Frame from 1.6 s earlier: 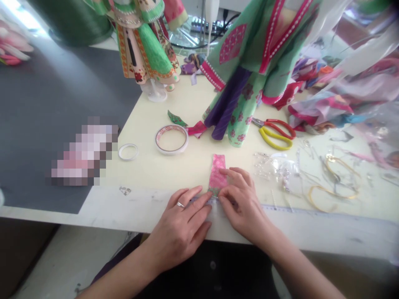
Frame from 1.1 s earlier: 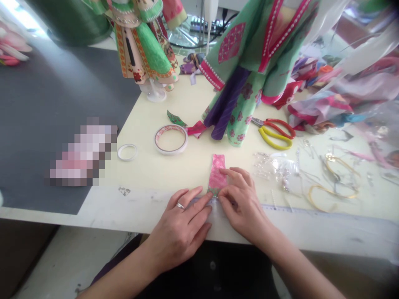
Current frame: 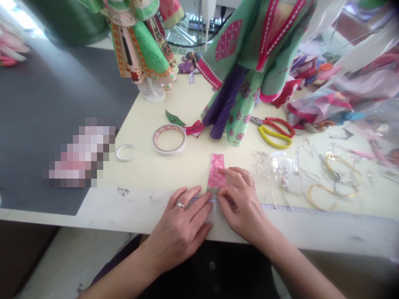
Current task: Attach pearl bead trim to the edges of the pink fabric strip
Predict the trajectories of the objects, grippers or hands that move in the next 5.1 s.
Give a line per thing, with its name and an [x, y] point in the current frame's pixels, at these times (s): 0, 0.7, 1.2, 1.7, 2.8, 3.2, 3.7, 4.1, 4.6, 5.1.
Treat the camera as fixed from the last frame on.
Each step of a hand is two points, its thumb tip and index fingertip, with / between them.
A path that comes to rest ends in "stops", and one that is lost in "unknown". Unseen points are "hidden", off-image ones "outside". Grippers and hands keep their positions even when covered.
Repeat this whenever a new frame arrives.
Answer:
left hand: [207, 221]/[214, 204] [212, 216]/[217, 196] [213, 216]/[217, 196] [212, 216]/[218, 196] [197, 207]/[211, 187] [197, 210]/[214, 193] [194, 205]/[211, 191] [195, 199]/[210, 187] [198, 200]/[216, 187] [202, 200]/[219, 186]

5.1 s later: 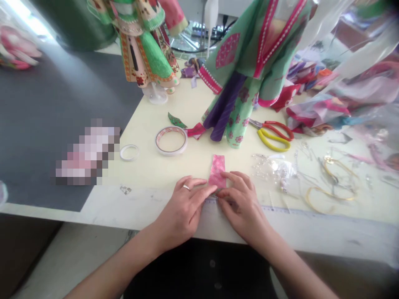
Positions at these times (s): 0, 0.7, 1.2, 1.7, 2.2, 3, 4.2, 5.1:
short pearl bead trim: [214, 195] [212, 195] [210, 197] [211, 195] [212, 194] [213, 198] [218, 216] [216, 195]
left hand: [201, 200]/[218, 187] [199, 200]/[217, 185] [201, 200]/[218, 184] [201, 200]/[217, 187] [194, 195]/[210, 186] [203, 199]/[210, 194] [206, 215]/[211, 221] [207, 194]/[209, 199]
right hand: [224, 196]/[220, 201] [224, 198]/[217, 202] [220, 203]/[213, 208] [218, 207]/[211, 212] [228, 207]/[224, 211] [229, 206]/[226, 210] [227, 214]/[223, 217] [226, 194]/[226, 202]

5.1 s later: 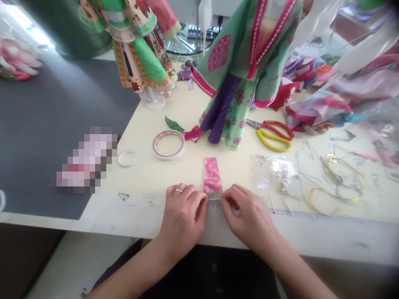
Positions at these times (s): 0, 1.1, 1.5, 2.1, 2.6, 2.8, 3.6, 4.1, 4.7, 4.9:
short pearl bead trim: [214, 199] [217, 204] [214, 204] [208, 201] stops
left hand: [205, 199]/[207, 204] [206, 205]/[210, 209] [206, 205]/[210, 207] [199, 207]/[204, 201] stops
right hand: [225, 198]/[225, 207] [231, 203]/[224, 200] [222, 207]/[219, 213] [219, 199]/[215, 205] [217, 198]/[214, 203] stops

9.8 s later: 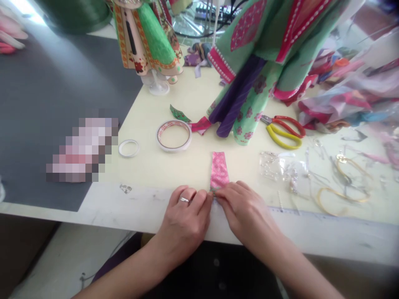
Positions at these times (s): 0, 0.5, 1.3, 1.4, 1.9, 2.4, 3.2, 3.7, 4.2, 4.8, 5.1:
short pearl bead trim: [214, 194] [217, 195] [215, 197] [215, 197] [214, 196] [218, 197] [219, 196] [222, 196] stops
left hand: [207, 205]/[213, 193] [208, 207]/[213, 196] [207, 207]/[213, 196] [207, 208]/[213, 196] [205, 209]/[212, 194] [213, 213]/[215, 195] [212, 213]/[216, 195] [220, 222]/[224, 204] stops
right hand: [224, 196]/[215, 199] [230, 193]/[224, 192] [226, 191]/[220, 188] [226, 191]/[219, 187] [225, 190]/[218, 185] [228, 189]/[224, 188] [229, 189]/[224, 188] [230, 189]/[223, 185] [235, 183]/[230, 189] [241, 206]/[229, 201] [239, 212]/[227, 202]

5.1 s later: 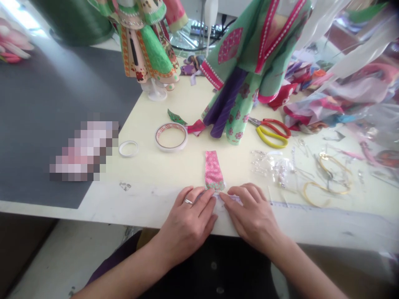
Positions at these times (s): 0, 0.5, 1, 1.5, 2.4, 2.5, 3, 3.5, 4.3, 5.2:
short pearl bead trim: [217, 192] [217, 191] [217, 190] [219, 193] [224, 192] stops
left hand: [213, 214]/[217, 198] [213, 215]/[217, 199] [213, 214]/[217, 198] [211, 207]/[219, 195] [223, 189]/[219, 194] stops
right hand: [232, 204]/[220, 195] [233, 201]/[221, 192] [232, 198]/[221, 188] [234, 198]/[223, 189] [237, 198]/[225, 189] stops

